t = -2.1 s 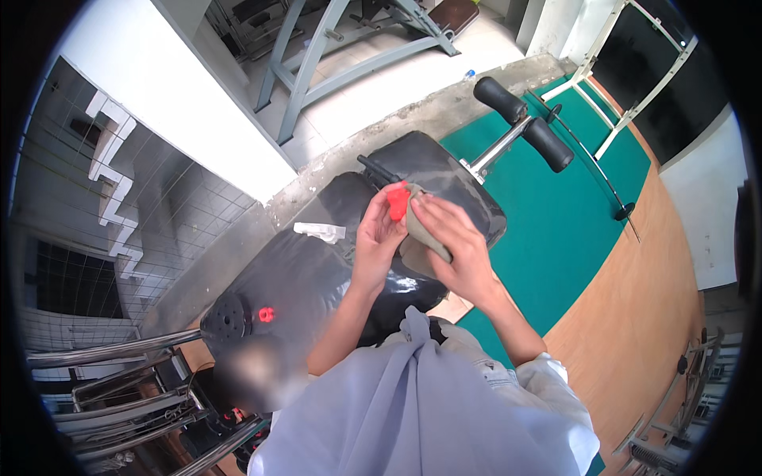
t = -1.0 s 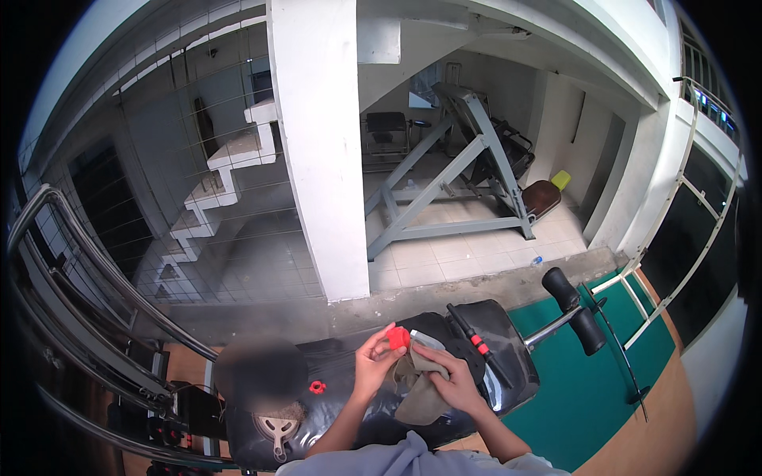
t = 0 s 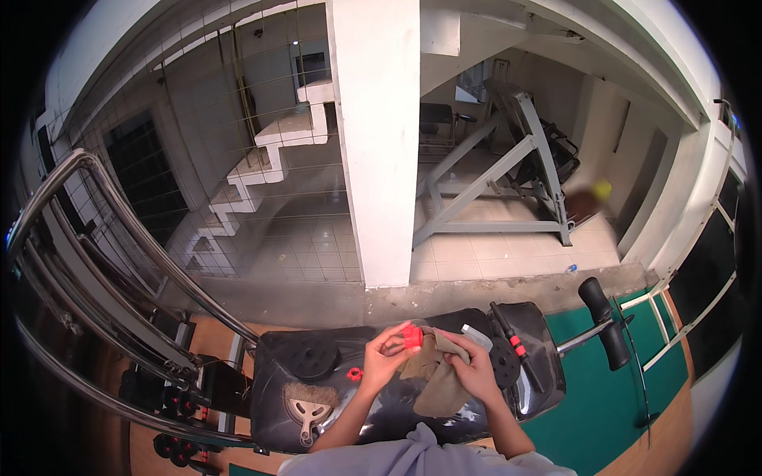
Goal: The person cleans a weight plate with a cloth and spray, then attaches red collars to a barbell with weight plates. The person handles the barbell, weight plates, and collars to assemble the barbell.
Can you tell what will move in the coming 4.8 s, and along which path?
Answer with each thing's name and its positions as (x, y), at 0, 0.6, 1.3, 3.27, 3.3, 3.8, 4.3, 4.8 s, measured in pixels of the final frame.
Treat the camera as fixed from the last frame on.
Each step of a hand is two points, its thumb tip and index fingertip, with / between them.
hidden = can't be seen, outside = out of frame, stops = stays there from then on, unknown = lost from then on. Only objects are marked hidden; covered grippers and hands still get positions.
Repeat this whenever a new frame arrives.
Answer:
red star-shaped collar: (412, 337) (415, 346) (350, 358) stops
olive cleaning cloth: (438, 375) (424, 380) (444, 421) (537, 392) (531, 390) (481, 376) (489, 368) (489, 368)
black weight plate: (504, 363) (504, 363) (504, 363) (480, 415) (474, 414) (405, 389) stops
left hand: (417, 351)/(409, 322) (423, 360)/(408, 334) (359, 368)/(347, 352) (481, 448)/(476, 419) (478, 447)/(466, 418) (418, 419)/(412, 392) (309, 423)/(286, 421) (313, 434)/(327, 441)
right hand: (444, 360)/(438, 329) (435, 373)/(430, 344) (453, 413)/(442, 394) (551, 380)/(547, 373) (545, 377)/(541, 370) (488, 370)/(492, 358) (456, 391)/(464, 379) (328, 428)/(313, 422)

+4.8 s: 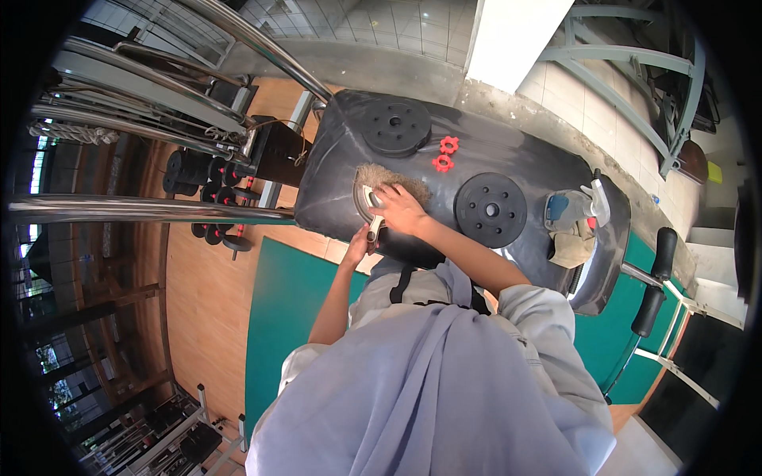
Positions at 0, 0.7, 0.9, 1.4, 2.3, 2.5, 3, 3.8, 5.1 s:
beige hand brush: (387, 194) (515, 196) (453, 204) (481, 195) (518, 229) (564, 258) (588, 271) (453, 209) (403, 183)
small beige dustpan: (373, 205) (416, 215) (424, 214) (428, 212) (428, 212) (428, 212) (428, 212) (428, 212) (384, 205)
left hand: (365, 221)/(377, 233) (378, 220)/(377, 230) (385, 215)/(378, 222) (368, 211)/(359, 209) (456, 254)/(472, 224) (471, 244)/(500, 206) (489, 184)/(487, 186) (422, 181)/(410, 166) (389, 239)/(371, 231)
right hand: (385, 220)/(371, 208) (504, 215)/(503, 205) (461, 235)/(460, 227) (483, 227)/(483, 220) (528, 233)/(526, 231) (575, 265)/(574, 262) (594, 285)/(594, 283) (462, 232)/(458, 227) (399, 211)/(396, 204)

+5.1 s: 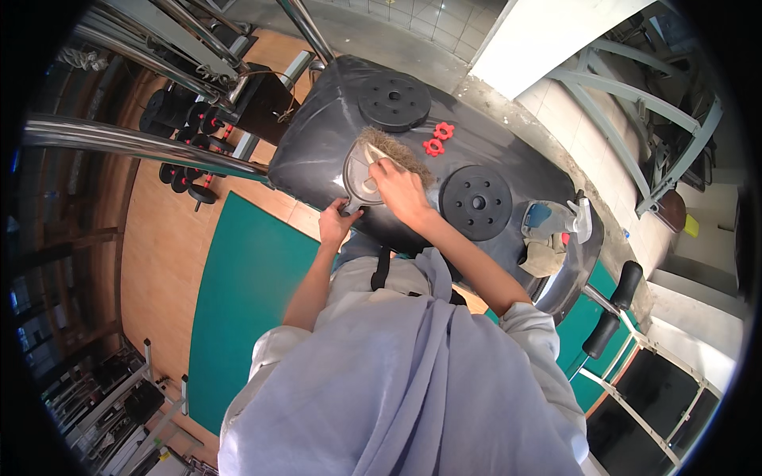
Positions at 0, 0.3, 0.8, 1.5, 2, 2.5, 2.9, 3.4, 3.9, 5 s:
olive cleaning cloth: (544, 251) (544, 251) (544, 251) (544, 251) (544, 251) (544, 251) (544, 251) (536, 255) (527, 288) (477, 191)
beige hand brush: (391, 158) (380, 168) stops
clear spray bottle: (554, 220) (554, 220) (554, 220) (502, 263) (507, 255) (517, 292) (552, 232) (546, 212) stops
left hand: (361, 213)/(344, 201) (371, 221)/(352, 198) (401, 204)/(398, 180) (434, 221)/(436, 180) (436, 220)/(436, 179) (434, 219)/(435, 178) (432, 218)/(433, 177) (431, 217)/(433, 177) (434, 219)/(434, 179) (433, 222)/(423, 173)
right hand: (380, 186)/(379, 178) (371, 203)/(361, 186) (553, 224)/(589, 229) (487, 237)/(482, 239) (503, 216)/(497, 220) (515, 261)/(510, 262) (561, 220)/(567, 209) (532, 238)/(561, 219) (528, 282)/(531, 262) (481, 191)/(472, 169)

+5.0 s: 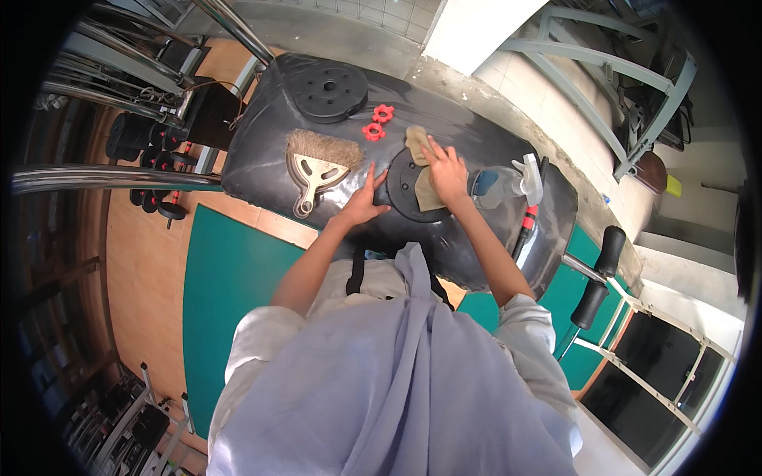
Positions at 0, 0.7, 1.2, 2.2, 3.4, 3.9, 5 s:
olive cleaning cloth: (425, 170) (401, 196) (403, 201) (429, 172) (481, 262) (472, 189) (431, 226)
black weight plate: (419, 184) (426, 180) (426, 180) (421, 180) (422, 178) (419, 184) (400, 164)
left hand: (386, 209)/(369, 160) (372, 204)/(363, 162) (375, 204)/(367, 161) (398, 209)/(381, 167) (425, 220)/(442, 170) (414, 214)/(421, 167) (371, 146)/(396, 150)
right hand: (432, 170)/(420, 149) (415, 215)/(396, 203) (416, 221)/(403, 210) (419, 177)/(419, 165) (478, 255)/(468, 232) (448, 193)/(442, 166) (413, 230)/(401, 207)

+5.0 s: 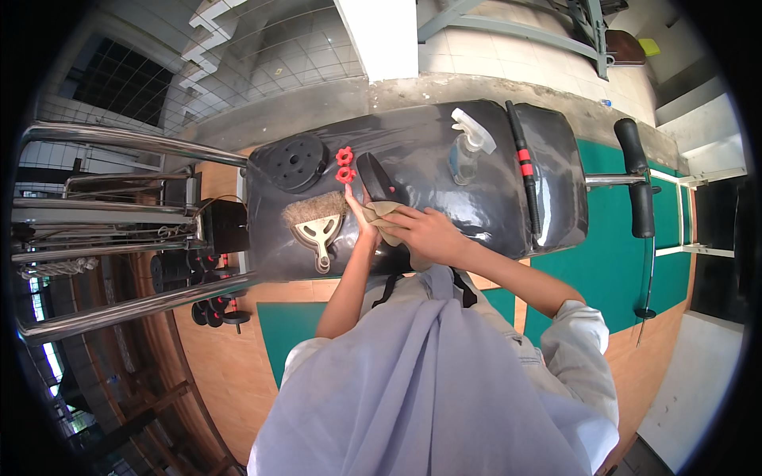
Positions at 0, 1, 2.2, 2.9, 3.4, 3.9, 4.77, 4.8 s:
olive cleaning cloth: (393, 225) (430, 187) (426, 188) (434, 185) stops
black weight plate: (379, 188) (359, 164) (355, 177) (357, 173) (367, 180) (364, 178) (357, 184) (356, 184)
clear spray bottle: (467, 149) (467, 149) (467, 149) (445, 158) (416, 179) (452, 172) (490, 165) (490, 164)
left hand: (343, 188)/(372, 179) (295, 197)/(330, 153) (294, 200)/(328, 167) (295, 198)/(331, 163) (310, 197)/(343, 170) (310, 200)/(341, 171) (301, 207)/(328, 177) (301, 207)/(327, 178)
right hand: (407, 236)/(385, 223) (429, 180)/(431, 150) (425, 210)/(428, 189) (435, 165)/(440, 156) (413, 194)/(402, 184) (445, 184)/(437, 175) (490, 155)/(479, 141) (493, 153)/(482, 138)

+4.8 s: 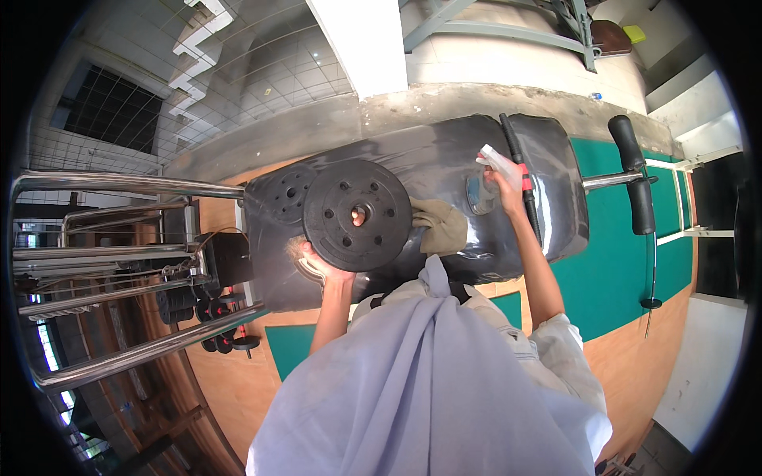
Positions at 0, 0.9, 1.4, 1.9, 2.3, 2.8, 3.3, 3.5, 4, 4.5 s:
olive cleaning cloth: (441, 226) (421, 197) (338, 234) (357, 238) (336, 198) (328, 212) (341, 203) (393, 190) (302, 259) (338, 275)
black weight plate: (357, 215) (351, 203) (361, 189) (345, 190) (355, 204) (379, 224) (378, 236) (357, 217) (334, 221) (283, 215)
left hand: (305, 244)/(327, 210) (290, 234)/(316, 201) (300, 225)/(335, 186) (282, 234)/(312, 193) (282, 238)/(317, 194) (312, 244)/(343, 206) (312, 245)/(354, 211) (285, 249)/(323, 209) (298, 261)/(321, 218) (272, 248)/(289, 207)
right hand: (492, 172)/(480, 157) (424, 208)/(426, 182) (371, 252)/(347, 237) (385, 255)/(357, 244) (377, 230)/(350, 217) (369, 241)/(355, 233) (372, 214)/(356, 204) (398, 201)/(392, 179) (332, 242)/(319, 229) (352, 255)/(356, 244)

